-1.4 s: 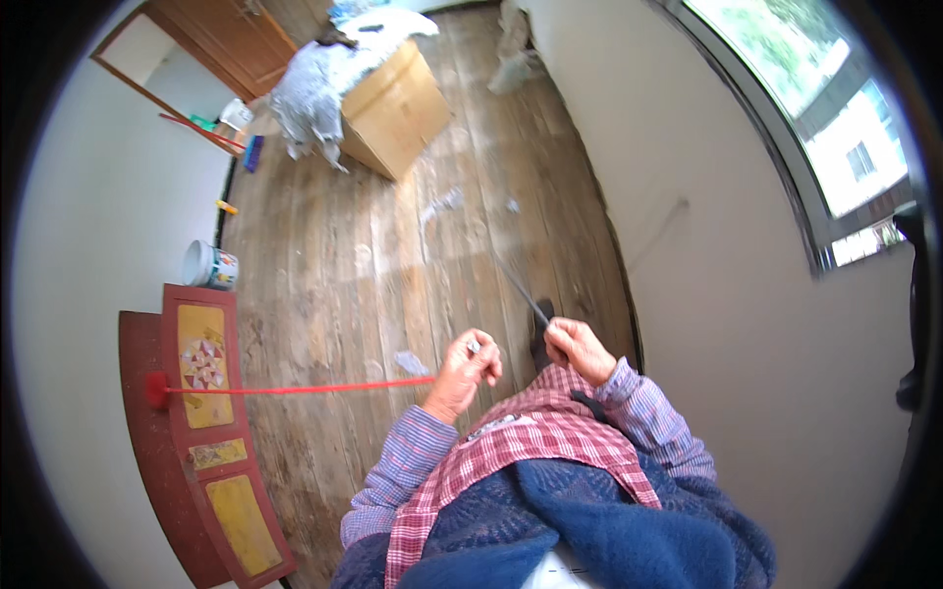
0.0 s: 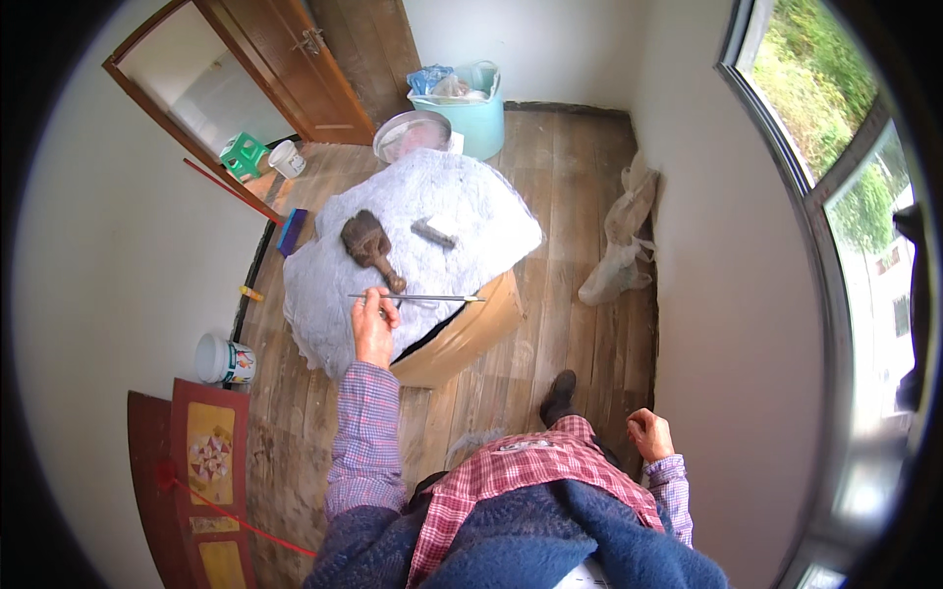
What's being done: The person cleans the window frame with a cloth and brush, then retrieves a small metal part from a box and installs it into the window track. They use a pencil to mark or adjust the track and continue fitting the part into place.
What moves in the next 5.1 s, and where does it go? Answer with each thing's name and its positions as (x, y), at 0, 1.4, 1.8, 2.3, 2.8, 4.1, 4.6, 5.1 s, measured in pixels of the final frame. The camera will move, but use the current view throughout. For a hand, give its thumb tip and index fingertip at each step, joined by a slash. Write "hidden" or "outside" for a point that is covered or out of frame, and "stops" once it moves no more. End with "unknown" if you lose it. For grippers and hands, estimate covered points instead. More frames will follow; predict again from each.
small silver metal bracket: hidden hidden (734, 135) (733, 97) (725, 83) stops
left hand: (371, 285)/(384, 292) (669, 146)/(685, 165) (726, 133)/(730, 136) (732, 98)/(725, 98) (722, 84)/(716, 84) (730, 27)/outside unknown
right hand: (630, 424)/(630, 421) (668, 162)/(668, 144) (734, 138)/(736, 135) (733, 102)/(740, 96) (728, 88)/(732, 82) (721, 82)/(724, 82) stops

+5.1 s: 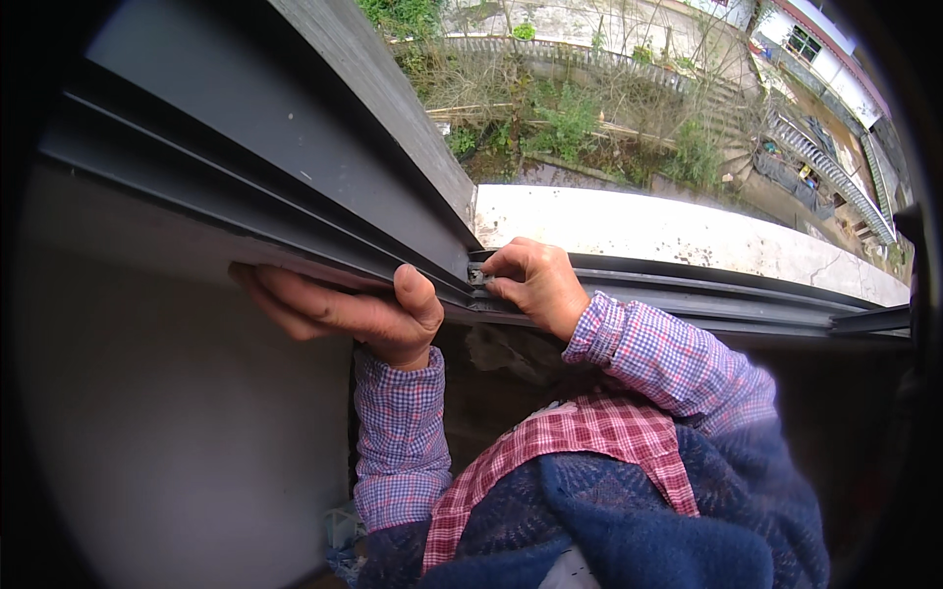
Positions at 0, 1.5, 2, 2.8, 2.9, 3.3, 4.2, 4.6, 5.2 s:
small silver metal bracket: (479, 275) (499, 280) (499, 280) (481, 276) (483, 275) (508, 284) (476, 280) stops
left hand: (413, 274)/(255, 264) (426, 272)/(258, 255) (439, 274)/(256, 246) (429, 272)/(265, 252) (427, 273)/(259, 255) (407, 277)/(248, 269) (422, 275)/(258, 255) (403, 275)/(249, 268) (401, 281)/(247, 271)
right hand: (491, 286)/(486, 268) (513, 287)/(510, 276) (514, 289)/(513, 277) (495, 289)/(493, 275) (496, 285)/(491, 271) (520, 281)/(518, 271) (489, 287)/(486, 272) (486, 288)/(483, 276) (488, 279)/(484, 269)

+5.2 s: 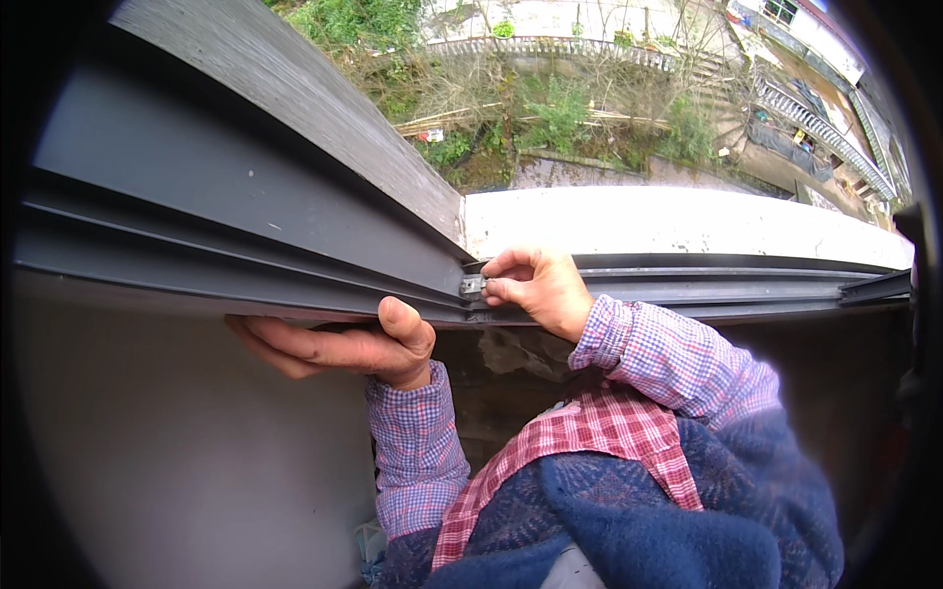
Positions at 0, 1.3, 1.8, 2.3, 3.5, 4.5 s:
small silver metal bracket: (474, 284) (476, 285) (547, 270) (605, 255) (524, 438) (726, 528)
left hand: (390, 305)/(241, 312) (410, 294)/(257, 297) (408, 298)/(250, 297) (380, 310)/(236, 316) (525, 434)/(533, 424) (722, 540)/(716, 541)
right hand: (487, 287)/(482, 276) (487, 290)/(483, 279) (562, 271)/(557, 261) (620, 272)/(612, 251) (550, 439)/(543, 422) (451, 219)/(441, 217)

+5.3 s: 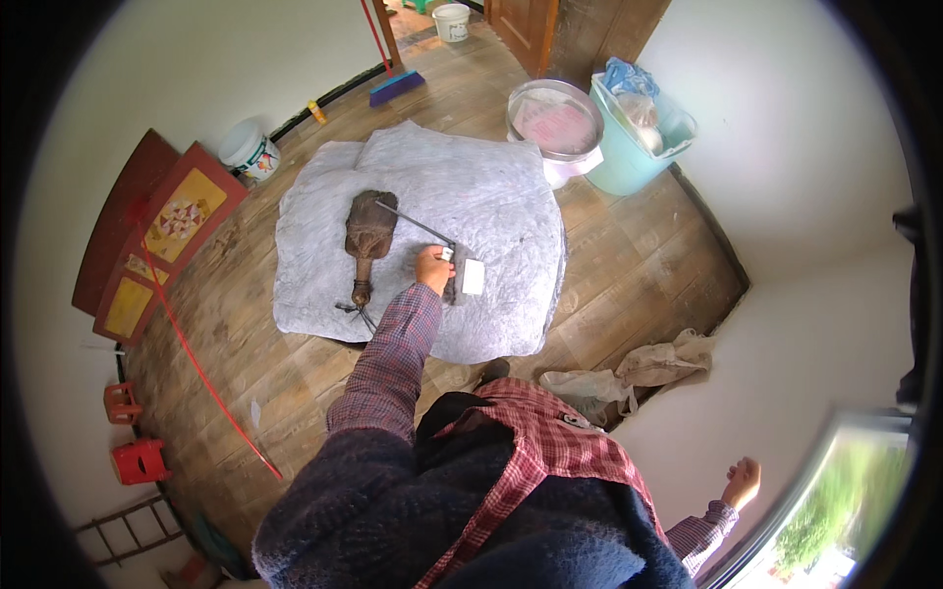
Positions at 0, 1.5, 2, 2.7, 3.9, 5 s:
thin dark pencil-like tool with yellow end: (420, 225) (689, 410) (758, 520) (766, 449) (782, 446) (796, 456)
left hand: (446, 261)/(444, 249) (749, 425)/(742, 431) (800, 419)/(808, 421) (813, 403)/(826, 409) (791, 412)/(810, 407) (752, 398)/(769, 393)
right hand: (744, 462)/(743, 459) (727, 463)/(751, 451) (776, 536)/(781, 524) (804, 476)/(810, 471) (795, 470)/(809, 459) (799, 478)/(813, 467)

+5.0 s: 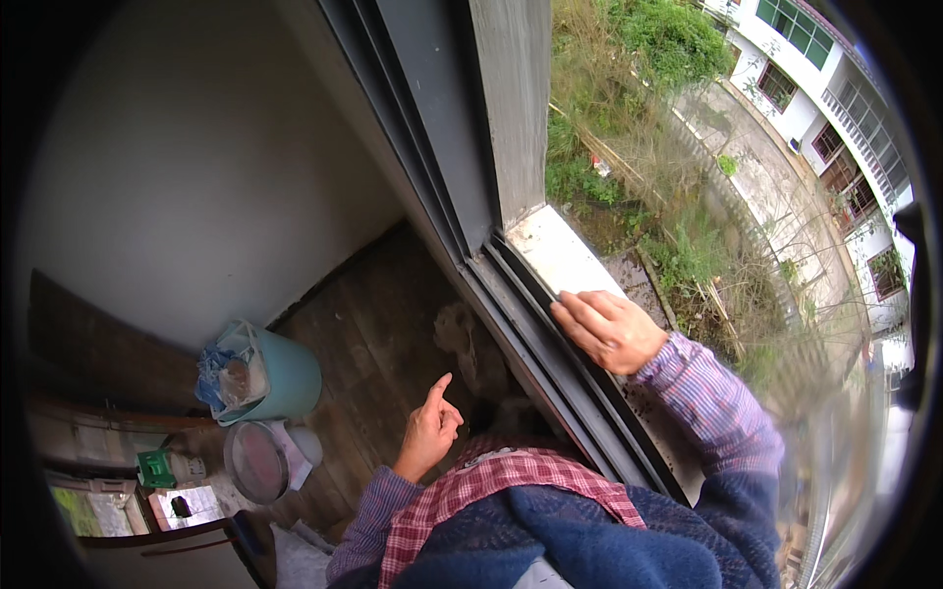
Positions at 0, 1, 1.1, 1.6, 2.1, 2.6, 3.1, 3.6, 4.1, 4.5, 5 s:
thin dark pencil-like tool with yellow end: (554, 299) (560, 305) (562, 303) (574, 317) (548, 300) (600, 322) (575, 334) (550, 303) (551, 302) (612, 320) (563, 315)
left hand: (449, 416)/(449, 374) (451, 415)/(459, 387) stops
right hand: (584, 328)/(565, 302) (578, 329)/(559, 305) (580, 327)/(561, 304) (595, 342)/(579, 318) (562, 330)/(549, 304) (613, 370)/(601, 328) (593, 364)/(581, 331) (570, 337)/(552, 307) (569, 334)/(550, 305) (630, 343)/(617, 322) (579, 349)/(565, 313)

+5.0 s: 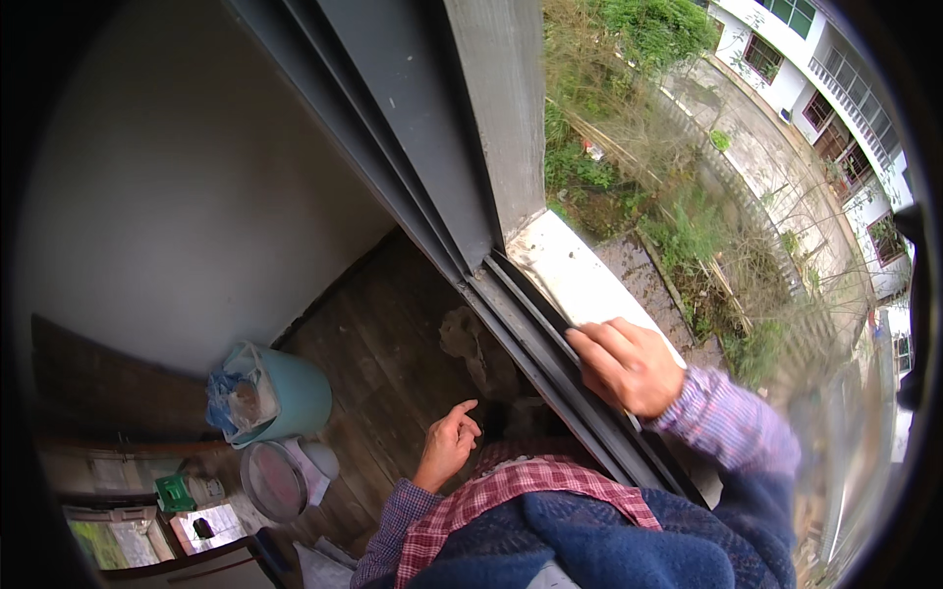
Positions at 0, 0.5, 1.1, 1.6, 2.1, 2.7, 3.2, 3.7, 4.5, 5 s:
thin dark pencil-like tool with yellow end: (573, 331) (587, 354) (620, 327) (554, 316) (601, 354) (559, 324) (550, 313) (548, 319) (563, 332) (561, 328)
right hand: (591, 365)/(575, 331) (605, 390)/(595, 361) (629, 368)/(626, 331) (573, 352)/(559, 322) (622, 402)/(610, 360) (576, 361)/(560, 326) (564, 343)/(549, 317) (565, 359)/(551, 324) (579, 371)/(571, 342) (575, 364)/(568, 336)

